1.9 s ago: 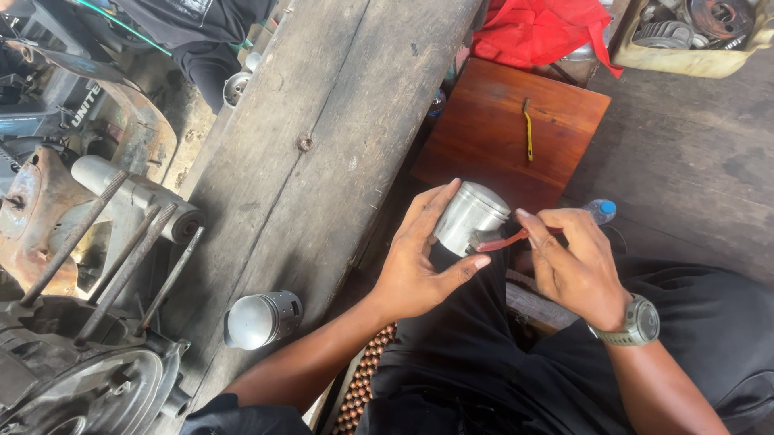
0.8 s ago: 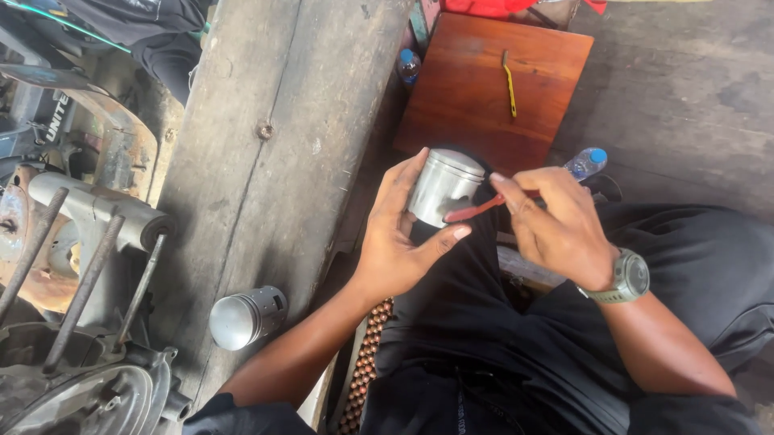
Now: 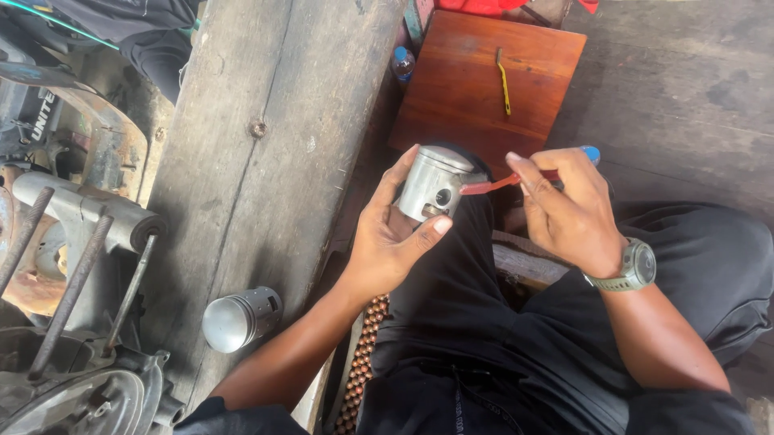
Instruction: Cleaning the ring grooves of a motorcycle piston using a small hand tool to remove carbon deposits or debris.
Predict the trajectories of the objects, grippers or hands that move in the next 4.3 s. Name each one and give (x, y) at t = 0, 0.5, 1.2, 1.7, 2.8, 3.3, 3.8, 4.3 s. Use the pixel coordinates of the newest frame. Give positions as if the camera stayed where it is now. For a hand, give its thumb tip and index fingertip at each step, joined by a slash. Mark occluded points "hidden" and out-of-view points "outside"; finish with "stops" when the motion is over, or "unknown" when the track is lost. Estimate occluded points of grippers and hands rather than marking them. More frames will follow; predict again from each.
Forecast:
small red wire brush: (498, 184) (491, 198) (492, 197) stops
left hand: (445, 223)/(416, 150) (444, 226)/(423, 154) (432, 221)/(426, 154) (418, 218)/(424, 155) (409, 218)/(431, 162) stops
right hand: (530, 179)/(514, 157) (516, 191)/(499, 173) (518, 191)/(499, 172) (518, 185)/(500, 169) stops

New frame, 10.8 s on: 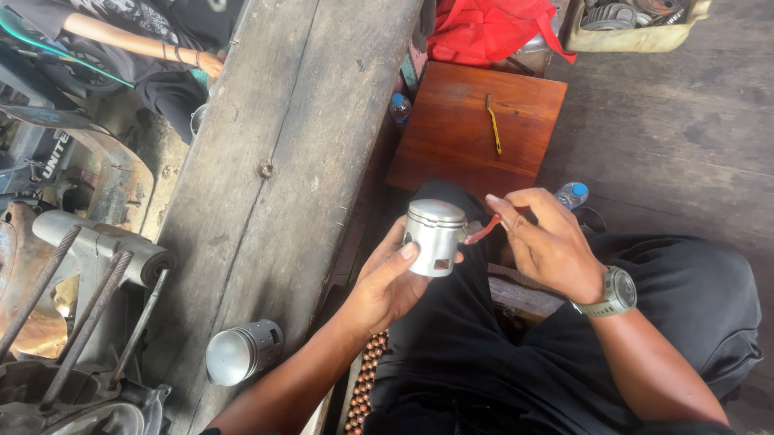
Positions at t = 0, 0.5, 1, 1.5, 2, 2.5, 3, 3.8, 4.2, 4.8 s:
small red wire brush: (487, 228) (484, 235) (490, 230) (488, 234) (490, 233) (488, 232) (484, 241) (488, 227) (486, 227) (478, 245)
left hand: (413, 250)/(437, 212) (414, 252)/(440, 220) (413, 254)/(443, 221) (414, 254)/(445, 225) (416, 256)/(446, 223) (410, 252)/(443, 223) (415, 255)/(447, 224) (412, 251)/(437, 213) stops

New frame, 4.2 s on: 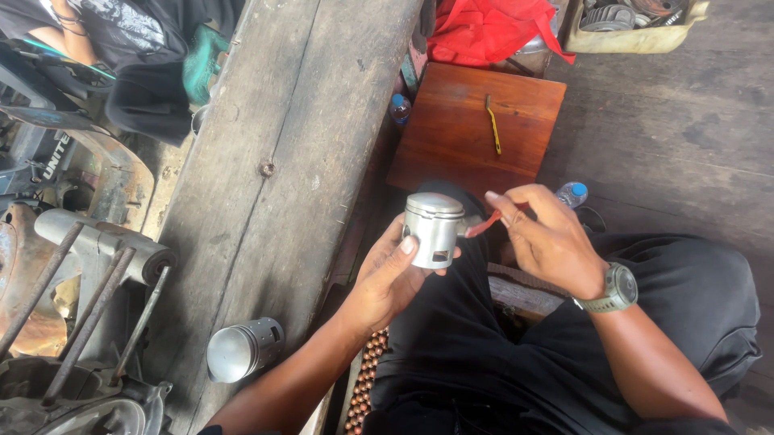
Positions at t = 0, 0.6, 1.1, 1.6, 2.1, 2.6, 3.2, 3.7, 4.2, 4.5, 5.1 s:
small red wire brush: (486, 225) (478, 243) (486, 222) (477, 239) (478, 236) (479, 235) (475, 240) (481, 235) (469, 251) (480, 235) (468, 249)
right hand: (507, 215)/(493, 198) (499, 226)/(482, 212) (507, 209)/(497, 204) (506, 224)/(482, 206) (508, 219)/(484, 202) (511, 218)/(487, 204) (505, 222)/(482, 210) (509, 219)/(487, 205) (501, 228)/(475, 216) (508, 220)/(486, 207) (496, 228)/(474, 216)

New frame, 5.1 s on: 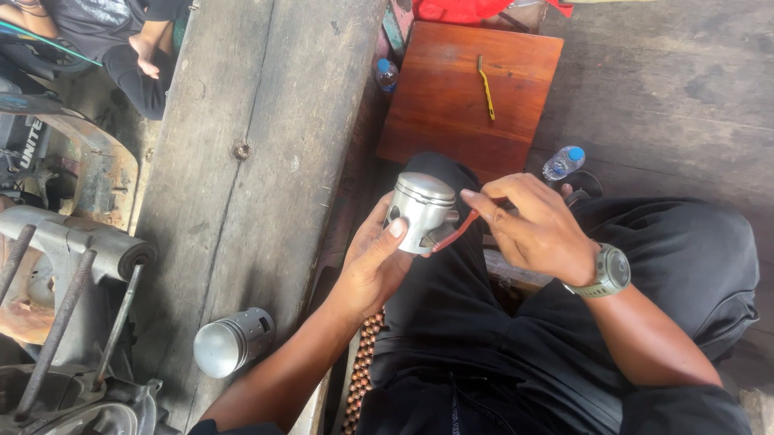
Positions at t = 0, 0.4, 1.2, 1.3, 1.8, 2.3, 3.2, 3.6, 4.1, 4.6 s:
small red wire brush: (461, 230) (463, 228) (466, 225) (474, 215) (468, 225) (464, 228) (467, 226) (467, 226) (475, 217) (468, 226)
right hand: (490, 206)/(466, 195) (495, 204)/(468, 192) (497, 203)/(471, 189) (505, 196)/(480, 183) (500, 202)/(472, 188) (493, 205)/(468, 192) (499, 204)/(471, 190) (496, 205)/(470, 191) (504, 200)/(481, 184) (498, 206)/(471, 190)

